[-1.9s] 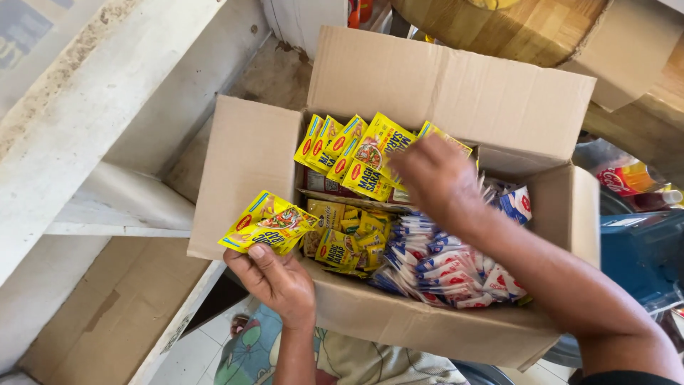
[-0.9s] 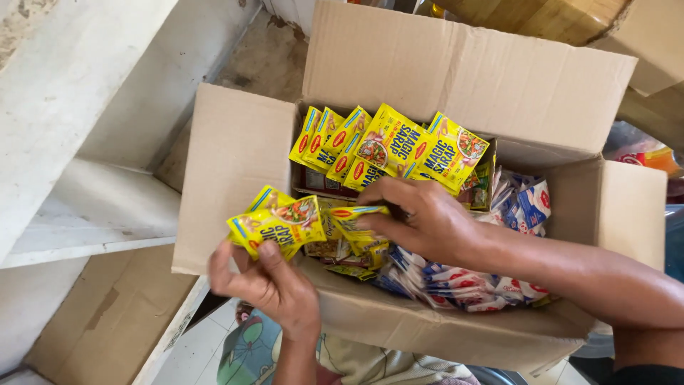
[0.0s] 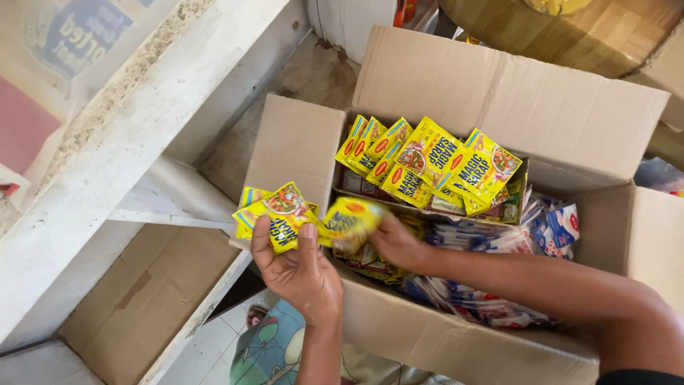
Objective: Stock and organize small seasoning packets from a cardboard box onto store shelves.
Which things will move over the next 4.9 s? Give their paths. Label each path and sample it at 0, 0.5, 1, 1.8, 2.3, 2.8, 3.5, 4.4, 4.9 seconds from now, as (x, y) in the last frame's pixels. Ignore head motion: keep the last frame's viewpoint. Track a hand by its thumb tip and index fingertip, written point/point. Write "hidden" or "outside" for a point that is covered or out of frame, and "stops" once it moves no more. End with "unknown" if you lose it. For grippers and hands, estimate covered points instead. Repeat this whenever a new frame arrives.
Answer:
bunch of yellow Magic Sarap packets: (278, 216) (280, 218) (274, 218) (265, 222) (269, 222) (275, 226) (319, 244) (389, 228) (402, 271)
yellow Magic Sarap packet: (351, 221) (354, 225) (348, 227) (333, 236) (342, 236) (351, 237) hidden hidden hidden
yellow Magic Sarap packet: hidden hidden hidden hidden hidden (386, 264) (421, 214) (447, 259) (462, 286)
left hand: (309, 230)/(265, 218) (311, 232)/(266, 220) (309, 232)/(261, 222) (295, 238)/(247, 226) (299, 238)/(251, 227) (306, 238)/(261, 225) (341, 257)/(311, 237) (399, 237)/(364, 212) (408, 280)/(376, 253)
right hand: (356, 227)/(345, 228) (386, 265)/(370, 251) (399, 253)/(391, 244) (422, 234)/(412, 214) (393, 291)/(388, 287) (405, 256)/(402, 250) (438, 225)/(432, 191) unknown

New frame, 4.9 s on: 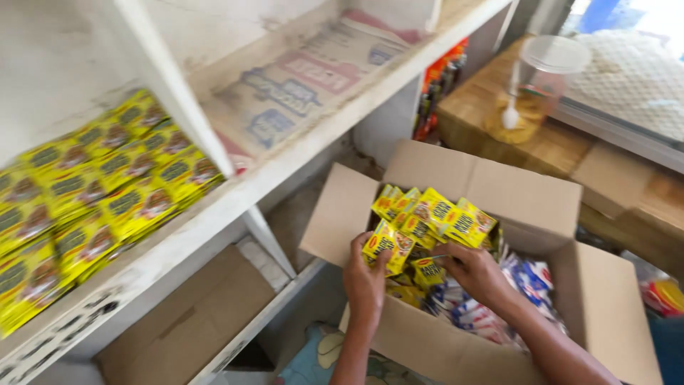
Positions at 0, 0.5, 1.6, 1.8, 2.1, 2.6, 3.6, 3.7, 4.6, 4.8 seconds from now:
bunch of yellow Magic Sarap packets: (387, 246) (408, 263) (300, 291) (319, 321) (335, 321) (366, 307) hidden hidden (28, 155) (36, 154)
yellow Magic Sarap packet: (427, 267) (443, 258) hidden hidden hidden hidden hidden hidden hidden hidden
yellow Magic Sarap packet: hidden hidden hidden hidden (404, 277) (398, 308) (305, 298) (290, 297) (133, 119) (129, 119)
left hand: (390, 251)/(371, 234) (401, 257)/(393, 255) (299, 308)/(296, 296) (313, 339)/(311, 328) (334, 337)/(317, 320) (375, 316)/(376, 307) unknown
right hand: (439, 263)/(437, 254) (459, 243)/(460, 240) (419, 307)/(403, 285) (416, 306)/(403, 284) (415, 273)/(417, 268) (411, 290)/(408, 286) (359, 302)/(343, 293) (339, 291)/(323, 280) (162, 135)/(161, 131) (164, 137)/(161, 133)

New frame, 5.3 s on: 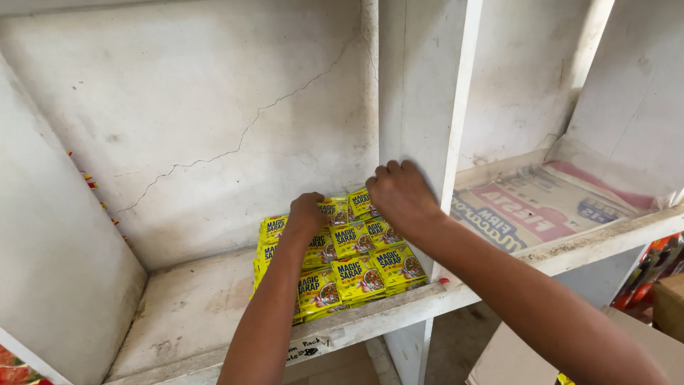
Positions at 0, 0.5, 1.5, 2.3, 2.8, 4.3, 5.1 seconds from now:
bunch of yellow Magic Sarap packets: (333, 211) (342, 210) (350, 208) hidden hidden hidden hidden
yellow Magic Sarap packet: (362, 202) (366, 200) (376, 200) hidden hidden hidden hidden
left hand: (330, 220)/(323, 200) (339, 219)/(337, 218) (337, 221)/(353, 203) outside outside outside outside
right hand: (383, 196)/(379, 188) (373, 225)/(373, 216) (426, 240)/(396, 207) outside outside outside outside

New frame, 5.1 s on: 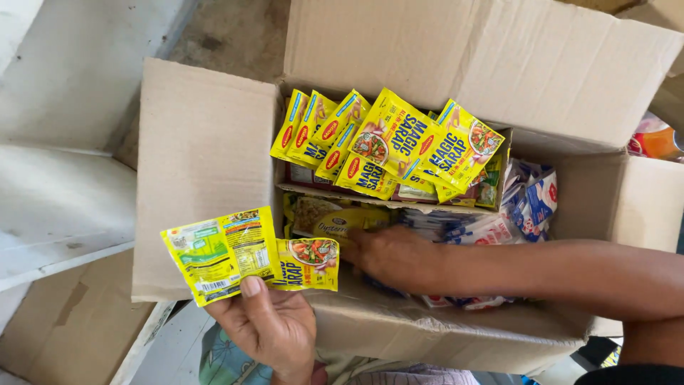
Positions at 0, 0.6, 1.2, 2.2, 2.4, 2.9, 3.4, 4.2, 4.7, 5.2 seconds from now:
yellow Magic Sarap packet: (222, 255) (234, 243) (216, 286) (226, 344) (234, 341) (227, 353) outside hidden hidden hidden
yellow Magic Sarap packet: (307, 264) (315, 261) (288, 310) (288, 365) (291, 362) (286, 377) (219, 314) outside hidden hidden
left hand: (251, 283)/(211, 261) (261, 281)/(253, 262) (251, 323)/(231, 313) outside/(216, 370) (260, 379)/(230, 365) outside outside unknown
right hand: (366, 262)/(351, 247) (389, 262)/(381, 258) (329, 262)/(304, 247) (347, 255)/(328, 242) (333, 245)/(319, 228) (308, 290)/(296, 279) (244, 319)/(229, 299) outside unknown

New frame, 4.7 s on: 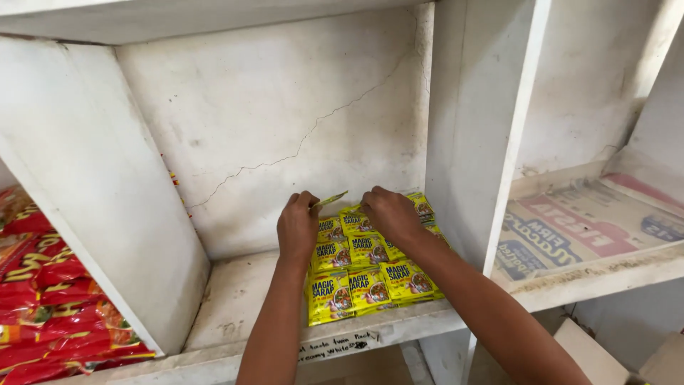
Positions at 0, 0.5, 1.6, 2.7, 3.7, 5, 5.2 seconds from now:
yellow Magic Sarap packet: (329, 200) (333, 214) (336, 228) stops
left hand: (316, 207)/(314, 204) (316, 219)/(321, 209) (351, 213)/(340, 186) (316, 235)/(331, 221) (330, 234)/(326, 227) (309, 224)/(311, 216) (325, 227)/(320, 219)
right hand: (365, 207)/(370, 206) (368, 220)/(366, 214) (370, 220)/(366, 185) (383, 208)/(377, 205) (365, 229)/(367, 224) (419, 187)/(404, 174) (410, 199)/(405, 190)

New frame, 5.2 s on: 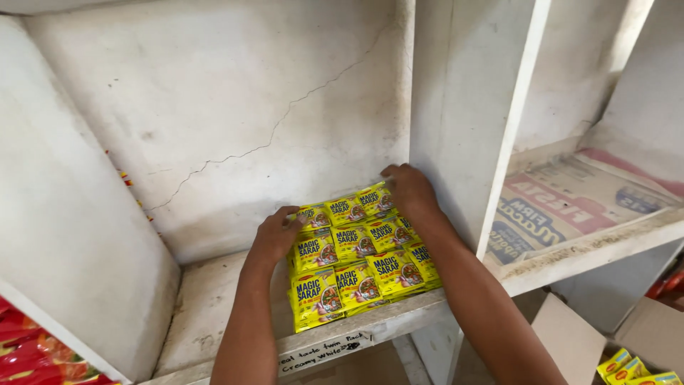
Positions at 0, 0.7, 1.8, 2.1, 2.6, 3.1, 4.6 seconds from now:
left hand: (303, 219)/(296, 210) (306, 224)/(299, 211) outside outside outside outside outside
right hand: (391, 184)/(385, 174) (381, 202)/(375, 195) outside outside outside outside outside

